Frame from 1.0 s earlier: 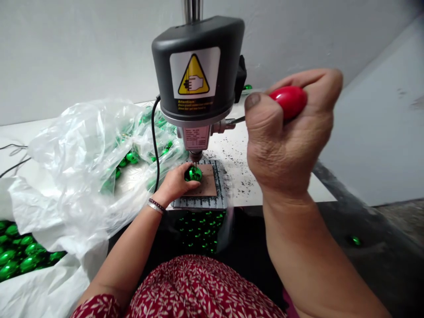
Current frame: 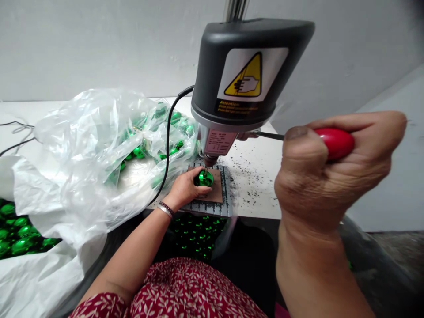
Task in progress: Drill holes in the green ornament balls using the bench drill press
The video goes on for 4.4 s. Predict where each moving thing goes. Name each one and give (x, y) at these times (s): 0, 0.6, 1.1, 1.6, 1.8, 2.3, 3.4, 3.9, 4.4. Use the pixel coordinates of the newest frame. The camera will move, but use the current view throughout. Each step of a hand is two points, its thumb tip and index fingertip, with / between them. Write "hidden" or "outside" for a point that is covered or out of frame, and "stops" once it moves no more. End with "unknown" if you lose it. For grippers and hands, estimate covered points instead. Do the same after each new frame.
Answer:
drill press lever with red knob: (333, 143) (332, 143) (330, 144) (309, 169) (298, 178) (290, 183) (346, 104) (340, 105) (337, 109)
green ornament ball: hidden hidden hidden hidden hidden hidden (159, 179) (156, 168) (188, 181)
left hand: (210, 190)/(207, 170) (210, 190)/(206, 172) (210, 189)/(206, 173) (210, 189)/(205, 172) (210, 189)/(206, 171) (211, 189)/(207, 173) (164, 186)/(170, 181) (154, 168)/(157, 154) (187, 175)/(191, 171)
right hand: (301, 133)/(304, 141) (299, 132)/(305, 139) (293, 136)/(298, 142) (282, 155)/(287, 162) (273, 163)/(277, 168) (271, 166)/(277, 169) (311, 98)/(310, 110) (300, 99)/(308, 103) (302, 99)/(310, 104)

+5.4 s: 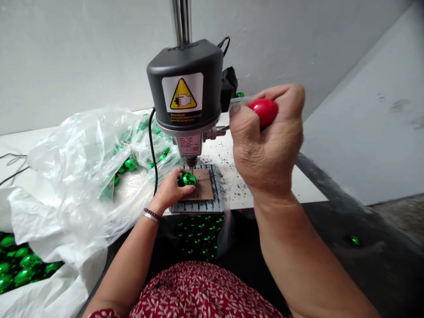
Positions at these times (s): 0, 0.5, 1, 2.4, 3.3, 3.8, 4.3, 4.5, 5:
drill press lever with red knob: (263, 112) (263, 116) (264, 141) (266, 84) (267, 86) (263, 87) stops
green ornament ball: (187, 181) (193, 179) (195, 181) (195, 205) hidden hidden hidden hidden hidden
green ornament ball: hidden hidden hidden hidden (146, 175) (165, 179) (186, 182) stops
left hand: (193, 188)/(186, 173) (198, 188)/(194, 170) (199, 189)/(197, 174) (199, 215)/(197, 190) (155, 179)/(150, 171) unknown
right hand: (240, 106)/(247, 109) (239, 110)/(250, 114) (240, 132)/(249, 136) (241, 82)/(248, 85) (238, 84)/(249, 87) (237, 86)/(246, 89) (230, 85)/(251, 90) (229, 84)/(256, 86) (232, 85)/(257, 86)

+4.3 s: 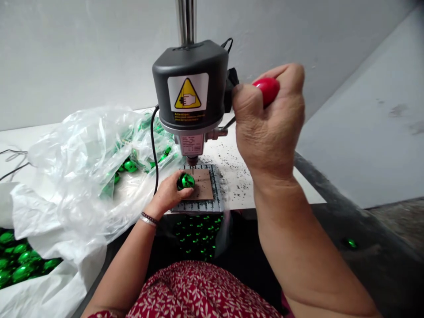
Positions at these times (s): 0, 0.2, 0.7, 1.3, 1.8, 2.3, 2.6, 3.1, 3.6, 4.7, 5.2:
drill press lever with red knob: (266, 91) (266, 92) (266, 91) (267, 92) (268, 98) (272, 124) (267, 144) (259, 162) (253, 171) (275, 95) (274, 102)
green ornament ball: (186, 182) (186, 179) (187, 180) (191, 178) (194, 179) (196, 181) (196, 180) (195, 180) (195, 180) hidden hidden
left hand: (190, 190)/(187, 175) (190, 185)/(187, 172) (192, 186)/(188, 173) (195, 187)/(191, 170) (200, 187)/(196, 169) (200, 189)/(197, 173) (200, 190)/(198, 174) (200, 190)/(198, 175) (200, 190)/(197, 177) (136, 170)/(137, 169) unknown
right hand: (234, 86)/(254, 92) (233, 86)/(259, 88) (236, 86)/(261, 88) (238, 87)/(261, 93) (241, 94)/(260, 99) (246, 121)/(252, 125) (243, 138)/(252, 140) (236, 153)/(243, 157) (235, 162)/(239, 162) (243, 89)/(249, 99) unknown

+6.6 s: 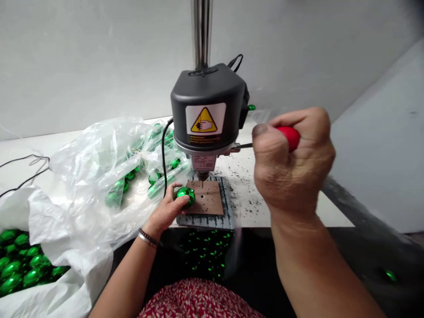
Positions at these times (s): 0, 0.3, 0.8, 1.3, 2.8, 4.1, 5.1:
drill press lever with red knob: (286, 138) (288, 139) (287, 141) (288, 146) (286, 165) (289, 141) (285, 148)
green ornament ball: (185, 196) (192, 192) (197, 192) (202, 192) (204, 193) hidden hidden
green ornament ball: hidden hidden hidden hidden hidden (146, 183) (199, 192)
left hand: (189, 194)/(182, 185) (197, 197)/(193, 185) (201, 200)/(199, 184) (206, 200)/(204, 184) (208, 202)/(205, 187) (144, 182)/(147, 172) (202, 200)/(198, 184)
right hand: (262, 128)/(265, 132) (265, 126)/(263, 134) (267, 127)/(264, 137) (260, 134)/(261, 142) (253, 155)/(254, 153) (257, 133)/(261, 131) (261, 134)/(260, 138)

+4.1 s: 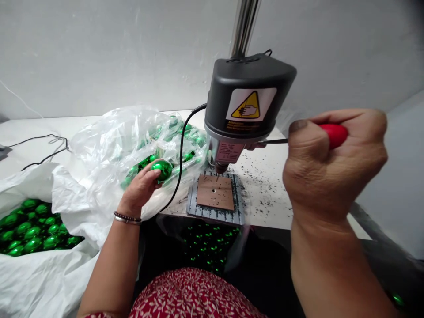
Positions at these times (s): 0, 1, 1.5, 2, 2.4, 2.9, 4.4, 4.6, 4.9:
drill press lever with red knob: (333, 135) (329, 141) (329, 144) (326, 159) (316, 173) (293, 194) (338, 125) (336, 125) (331, 126)
green ornament ball: (162, 170) (211, 185) (216, 188) (216, 187) (215, 188) (215, 188) hidden hidden hidden
green ornament ball: hidden hidden hidden hidden hidden hidden (164, 175) (173, 179) (194, 186)
left hand: (161, 168)/(162, 161) (214, 193)/(211, 178) (219, 192)/(216, 182) (219, 194)/(215, 182) (219, 194)/(215, 182) (219, 194)/(216, 182) (168, 180)/(164, 173) unknown
right hand: (296, 126)/(298, 125) (305, 125)/(298, 131) (299, 127)/(303, 132) (294, 145)/(301, 151) (290, 158)/(290, 164) (278, 178)/(277, 182) (305, 111)/(303, 122) (301, 113)/(302, 121) (297, 116)/(301, 120)

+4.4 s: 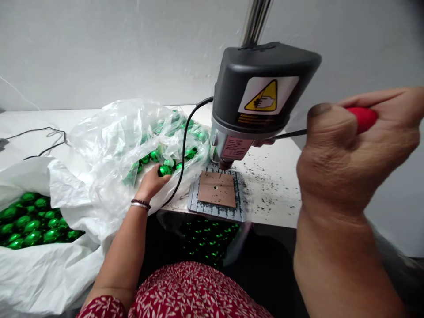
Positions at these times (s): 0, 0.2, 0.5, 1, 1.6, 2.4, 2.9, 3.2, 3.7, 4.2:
drill press lever with red knob: (360, 119) (358, 119) (352, 121) (352, 125) (349, 129) (348, 141) (341, 156) (328, 172) (307, 187) (355, 93)
green ornament ball: (164, 170) (174, 174) (196, 182) (208, 179) (216, 182) (216, 183) (217, 184) (218, 184) (218, 182) (216, 193)
right hand: (324, 103)/(319, 116) (318, 106)/(318, 115) (314, 109)/(317, 114) (322, 105)/(328, 116) (321, 109)/(319, 120) (316, 124)/(322, 129) (310, 141)/(318, 145) (302, 155)/(304, 160) (284, 173)/(289, 176) (318, 83)/(322, 96)

